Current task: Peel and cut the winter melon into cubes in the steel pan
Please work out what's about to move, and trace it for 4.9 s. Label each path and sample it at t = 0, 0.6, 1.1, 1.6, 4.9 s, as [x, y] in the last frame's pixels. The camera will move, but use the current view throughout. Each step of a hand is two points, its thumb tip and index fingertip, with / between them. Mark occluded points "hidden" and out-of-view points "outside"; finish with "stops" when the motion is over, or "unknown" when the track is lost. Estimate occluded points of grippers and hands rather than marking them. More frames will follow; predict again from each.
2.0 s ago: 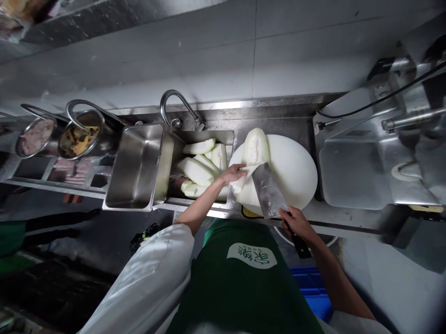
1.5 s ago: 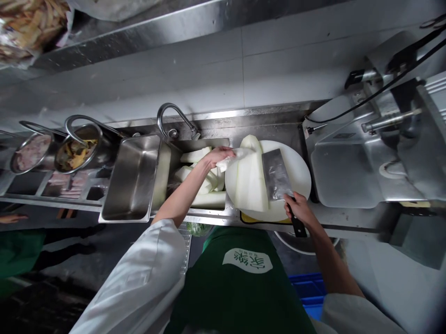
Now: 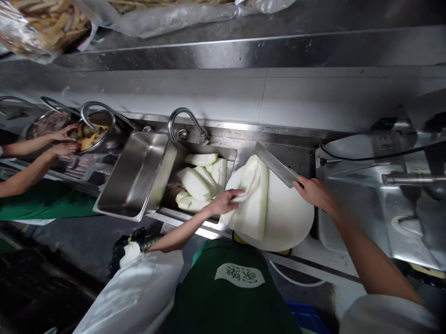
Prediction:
steel cleaver with black handle: [283, 171] [279, 172] [275, 220] [266, 195] hidden
strip of white melon pith: [239, 194] [241, 186] [244, 199] [253, 198] hidden
left hand: [239, 205]/[246, 192] [244, 183]/[246, 173] [252, 197]/[256, 184] [255, 208]/[259, 193] [165, 284]/[164, 284]
right hand: [294, 183]/[297, 187] [304, 195]/[299, 184] [286, 231]/[280, 218] [279, 209]/[275, 198] unknown

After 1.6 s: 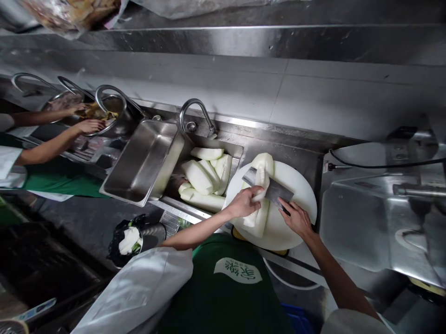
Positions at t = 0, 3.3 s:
left hand: [258, 205]/[264, 191] [162, 270]/[161, 269]

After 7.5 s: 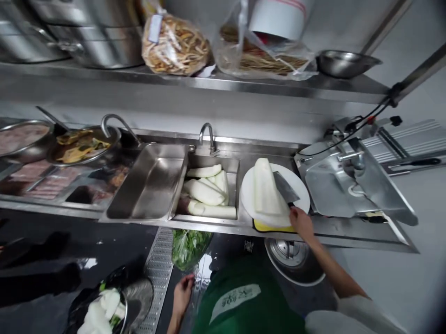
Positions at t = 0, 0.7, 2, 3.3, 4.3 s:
steel cleaver with black handle: [287, 193] [307, 180] [292, 154] [308, 172] [293, 162]
left hand: [201, 274]/[201, 277] [262, 183]/[260, 181] [263, 188]/[256, 185] [265, 168]/[262, 168] [264, 170]/[263, 170]
right hand: [289, 213]/[284, 207] [310, 205]/[308, 197] [286, 167]/[289, 172] [307, 188]/[313, 193] [297, 173]/[299, 176]

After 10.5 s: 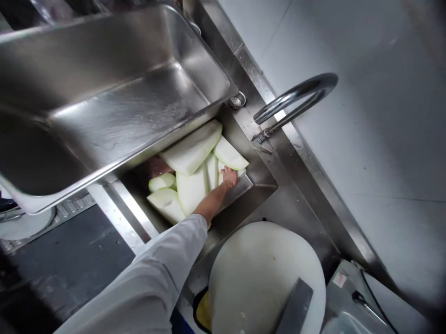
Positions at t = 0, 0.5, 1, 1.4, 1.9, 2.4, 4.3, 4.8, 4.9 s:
steel cleaver with black handle: hidden hidden [289, 328] [286, 317] outside outside outside outside outside
peeled winter melon wedge: [231, 176] [235, 185] [239, 197] [256, 214] outside [260, 292] [269, 328] [264, 325] [264, 322]

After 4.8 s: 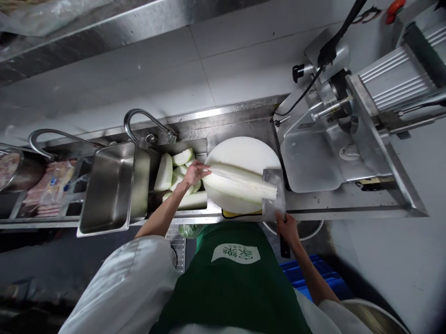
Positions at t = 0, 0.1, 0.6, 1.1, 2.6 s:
steel cleaver with black handle: [275, 201] [268, 197] [266, 199] [261, 202] hidden
peeled winter melon wedge: [239, 184] [239, 184] [241, 189] [242, 193] [251, 192]
left hand: [210, 172]/[208, 168] [210, 172]/[209, 168] [210, 178]/[209, 174] [209, 184]/[207, 180] [216, 190]/[219, 189]
right hand: [275, 211]/[280, 219] [272, 210]/[276, 218] [266, 209]/[271, 218] [260, 212]/[266, 221] unknown

